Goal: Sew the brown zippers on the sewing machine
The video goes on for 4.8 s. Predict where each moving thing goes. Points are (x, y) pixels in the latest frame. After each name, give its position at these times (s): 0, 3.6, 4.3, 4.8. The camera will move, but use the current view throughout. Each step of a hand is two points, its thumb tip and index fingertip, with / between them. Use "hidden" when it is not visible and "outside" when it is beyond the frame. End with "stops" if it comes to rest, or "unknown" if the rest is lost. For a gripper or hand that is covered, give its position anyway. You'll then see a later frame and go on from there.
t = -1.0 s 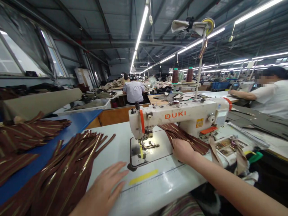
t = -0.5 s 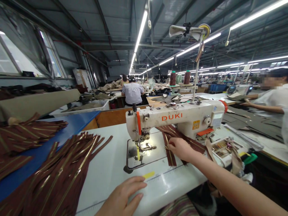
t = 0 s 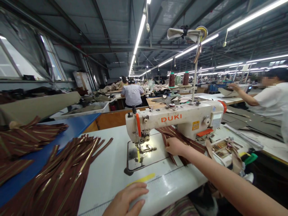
brown zipper with gold teeth: (171, 149) (135, 162) (138, 163) (138, 163)
left hand: (146, 200)/(150, 192) (134, 148)/(134, 139) (139, 168)/(141, 156) (139, 168)/(141, 158)
right hand: (166, 149)/(166, 149) (142, 173)/(144, 176) (145, 165)/(141, 165) (142, 163)/(140, 166)

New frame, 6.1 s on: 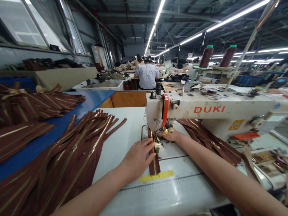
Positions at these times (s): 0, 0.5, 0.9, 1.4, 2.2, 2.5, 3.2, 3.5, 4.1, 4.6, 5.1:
left hand: (154, 153)/(156, 144) (155, 151)/(157, 146) (157, 154)/(159, 147) (157, 153)/(158, 145) (159, 164)/(160, 152) (159, 176)/(164, 169) (159, 181)/(166, 175) (155, 180)/(164, 172) (157, 174)/(166, 170) (157, 175)/(166, 170) (158, 184)/(165, 173)

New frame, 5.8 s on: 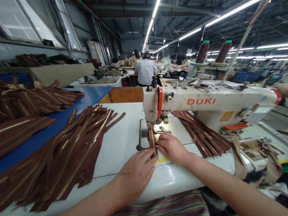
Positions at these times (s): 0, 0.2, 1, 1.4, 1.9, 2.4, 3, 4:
brown zipper with gold teeth: (152, 138) (151, 137) (151, 133) (152, 135) (152, 134) (151, 130) (149, 126) (139, 137)
left hand: (153, 167)/(160, 158) (153, 167)/(160, 158) (153, 155)/(158, 149) (154, 157)/(158, 149) (152, 159)/(156, 149) (151, 144)/(154, 140) (149, 135)/(152, 135) (140, 163)/(148, 159)
right hand: (156, 145)/(155, 146) (156, 147)/(156, 147) (155, 139)/(156, 141) (157, 147)/(156, 150) (158, 150)/(157, 152) (157, 140)/(155, 141) stops

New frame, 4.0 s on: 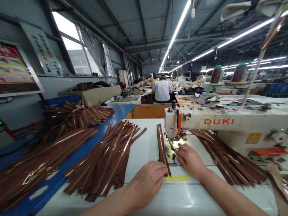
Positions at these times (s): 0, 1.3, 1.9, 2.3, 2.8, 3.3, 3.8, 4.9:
brown zipper with gold teeth: (162, 150) (144, 167) (140, 170) (141, 169) (142, 169) (141, 170) (141, 170) (169, 194)
left hand: (164, 175)/(171, 172) (122, 172)/(138, 159) (166, 161)/(170, 166) (167, 159)/(171, 162) (165, 159)/(170, 161) (165, 160)/(172, 162) (166, 160)/(171, 164) (168, 168)/(176, 166)
right hand: (178, 154)/(175, 157) (164, 156)/(167, 159) (170, 152)/(170, 153) (176, 157)/(173, 158) (175, 156)/(174, 158) (177, 156)/(175, 158) (176, 156)/(174, 156) (176, 153)/(174, 155)

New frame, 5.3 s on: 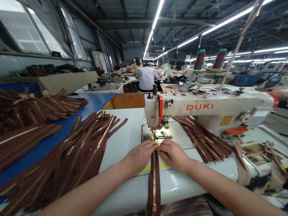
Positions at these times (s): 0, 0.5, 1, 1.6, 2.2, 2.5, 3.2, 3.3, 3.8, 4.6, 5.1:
brown zipper with gold teeth: (154, 180) (156, 178) (156, 174) (158, 170) (157, 169) (157, 168) (158, 169) (158, 169) (158, 169) (162, 173) (162, 171)
left hand: (152, 152)/(159, 149) (151, 151)/(157, 145) (151, 150)/(157, 145) (152, 146)/(158, 142) (152, 146)/(158, 142) (152, 145)/(157, 143) (153, 144)/(157, 143) (153, 144)/(157, 143) (153, 145)/(158, 143) (163, 186)/(169, 181) (163, 181)/(170, 173)
right hand: (159, 151)/(155, 153) (158, 153)/(155, 156) (158, 151)/(158, 154) (159, 147)/(158, 149) (159, 146)/(159, 149) (160, 147)/(159, 150) (159, 146)/(159, 150) (159, 146)/(159, 150) (159, 146)/(158, 148) (167, 164)/(162, 170) (166, 166)/(161, 169)

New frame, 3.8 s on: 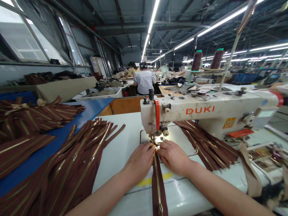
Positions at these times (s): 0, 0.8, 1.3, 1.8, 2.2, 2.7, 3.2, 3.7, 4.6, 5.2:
brown zipper with gold teeth: (158, 181) (162, 187) (163, 185) (163, 185) (162, 188) (162, 192) (163, 193) (162, 189) (155, 176) (153, 176)
left hand: (152, 153)/(157, 151) (164, 203)/(171, 196) (164, 197)/(171, 187) (165, 196)/(172, 191) (157, 181)/(165, 177) (159, 177)/(164, 174) (158, 178)/(164, 174) (158, 176)/(163, 171) (153, 158)/(158, 153) (156, 157)/(158, 153)
right hand: (159, 154)/(157, 156) (168, 176)/(163, 182) (167, 177)/(162, 182) (166, 178)/(161, 179) (165, 183)/(162, 182) (169, 179)/(166, 180) (167, 182)/(167, 183) (166, 182)/(166, 182) (159, 154)/(158, 154) (160, 151)/(160, 154)

